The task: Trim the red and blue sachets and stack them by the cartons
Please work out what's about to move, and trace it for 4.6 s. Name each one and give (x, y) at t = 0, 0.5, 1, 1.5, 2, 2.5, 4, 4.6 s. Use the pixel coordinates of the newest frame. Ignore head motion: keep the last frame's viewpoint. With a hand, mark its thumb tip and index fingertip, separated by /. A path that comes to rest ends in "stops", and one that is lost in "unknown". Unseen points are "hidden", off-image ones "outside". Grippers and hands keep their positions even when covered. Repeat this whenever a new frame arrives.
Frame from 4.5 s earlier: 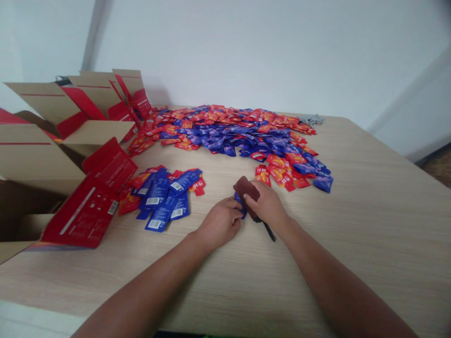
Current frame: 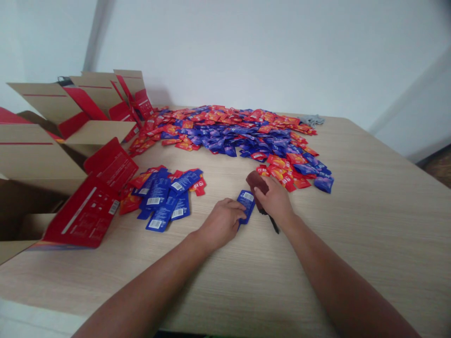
brown cloth with black strap: (258, 187) (247, 197) (257, 187) (252, 191) (243, 199) (255, 189) (242, 201) (252, 192)
blue sachet: (245, 205) (243, 218) (244, 203) (248, 219) (238, 209) (242, 206) (235, 211) (240, 204)
left hand: (236, 220)/(248, 221) (234, 218)/(248, 214) (234, 218)/(242, 217) (240, 223)/(255, 210) (234, 212)/(234, 206) (238, 212)/(232, 207) (237, 213)/(235, 212) (238, 214)/(235, 211)
right hand: (257, 188)/(258, 176) (247, 199)/(245, 189) (257, 188)/(259, 177) (250, 193)/(250, 182) (243, 201)/(241, 190) (254, 190)/(255, 177) (241, 204)/(236, 190) (251, 193)/(250, 180)

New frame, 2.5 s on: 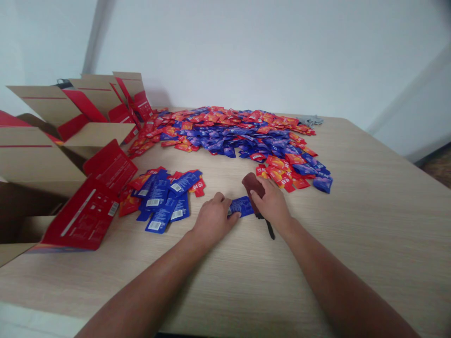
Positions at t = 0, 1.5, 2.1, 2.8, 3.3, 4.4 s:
brown cloth with black strap: (254, 190) (241, 202) (252, 193) (240, 202) (246, 197) (251, 193)
blue sachet: (241, 207) (234, 212) (239, 205) (233, 212) (237, 208) (221, 194)
left hand: (237, 213)/(232, 208) (236, 214)/(234, 213) (237, 215)/(235, 212) (235, 214)/(235, 211) (237, 215)/(235, 212) (216, 203)/(218, 198)
right hand: (253, 191)/(254, 178) (240, 205)/(236, 191) (251, 194)/(249, 181) (240, 206)/(234, 193) (245, 198)/(244, 186) (252, 194)/(251, 183)

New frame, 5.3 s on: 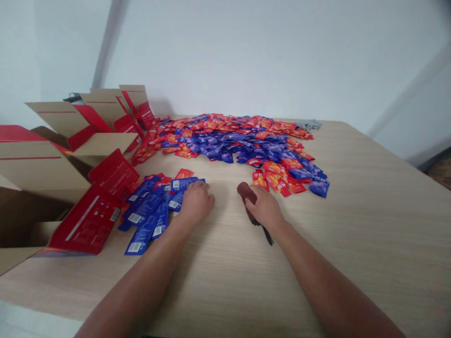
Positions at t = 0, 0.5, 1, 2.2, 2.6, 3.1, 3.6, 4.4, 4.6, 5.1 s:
brown cloth with black strap: (247, 197) (247, 197) (247, 197) (247, 196) (248, 196) (250, 196) (246, 201) (241, 205) (238, 210) (239, 212)
blue sachet: hidden hidden hidden (214, 153) (226, 178) (239, 216) stops
left hand: (208, 195)/(209, 188) (205, 164)/(202, 157) (199, 156)/(187, 153) (218, 158)/(218, 153) (222, 182)/(226, 181) (238, 239)/(242, 218) (240, 236)/(242, 228) (237, 232)/(239, 229) (236, 231)/(238, 229) (236, 232)/(237, 233)
right hand: (248, 199)/(247, 188) (248, 199)/(247, 189) (248, 200)/(247, 189) (248, 199)/(247, 189) (248, 199)/(247, 189) (250, 198)/(249, 187) (246, 202)/(241, 191) (241, 207)/(236, 197) (241, 214)/(234, 204) (243, 215)/(235, 207)

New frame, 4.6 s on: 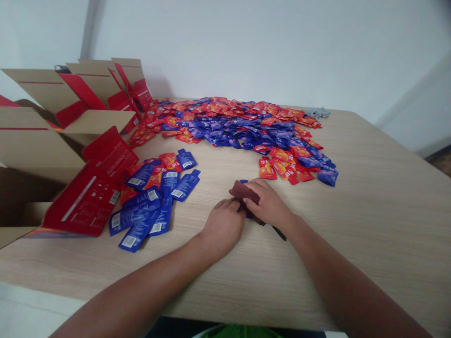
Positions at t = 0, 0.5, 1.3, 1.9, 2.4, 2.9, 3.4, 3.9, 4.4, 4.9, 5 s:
brown cloth with black strap: (245, 196) (246, 198) (246, 197) (248, 197) (252, 190) (248, 199) (253, 191) (249, 200) (252, 190) stops
right hand: (248, 199)/(241, 190) (250, 201)/(242, 193) (249, 202)/(243, 194) (252, 201)/(245, 191) (255, 193)/(250, 180) (253, 205)/(243, 196) (255, 194)/(250, 182) (254, 204)/(247, 199) (257, 194)/(250, 179) (258, 194)/(248, 182) (259, 191)/(250, 180)

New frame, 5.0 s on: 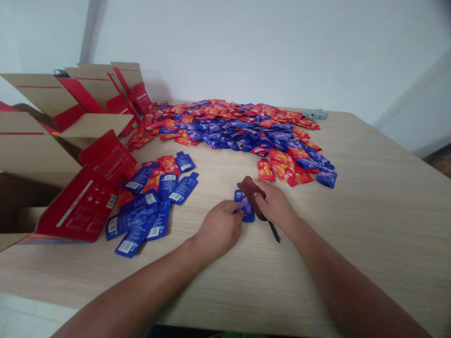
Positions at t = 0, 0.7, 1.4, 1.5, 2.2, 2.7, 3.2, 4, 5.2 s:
brown cloth with black strap: (252, 193) (249, 197) (246, 204) (246, 203) (246, 204) (250, 199) (256, 192) (258, 190) (260, 187)
right hand: (258, 194)/(249, 182) (256, 199)/(245, 189) (253, 212)/(242, 201) (253, 208)/(243, 198) (252, 210)/(244, 201) (254, 203)/(247, 194) (259, 194)/(255, 186) (260, 191)/(258, 183) (260, 190)/(259, 181)

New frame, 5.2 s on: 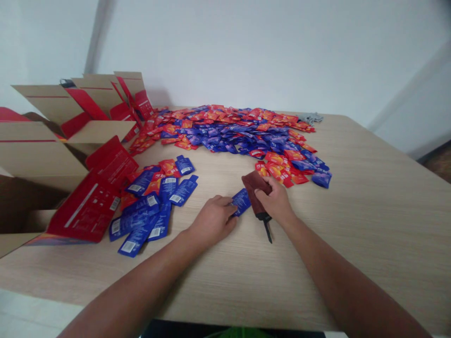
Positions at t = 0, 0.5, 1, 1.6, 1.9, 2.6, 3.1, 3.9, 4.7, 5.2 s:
brown cloth with black strap: (256, 189) (245, 198) (250, 192) (250, 190) (247, 197) (251, 194) (245, 204) (245, 207) (245, 207) (252, 195)
left hand: (236, 218)/(239, 215) (240, 225)/(239, 223) (242, 226)/(242, 225) (243, 226)/(245, 219) (242, 223)/(245, 219) (241, 224)/(243, 221) (240, 224)/(242, 225) stops
right hand: (257, 191)/(256, 182) (249, 200)/(244, 192) (253, 194)/(249, 186) (249, 190)/(251, 187) (246, 200)/(245, 195) (249, 195)/(250, 190) (249, 207)/(245, 202) (249, 212)/(244, 206) (249, 211)/(245, 205) (251, 197)/(252, 192)

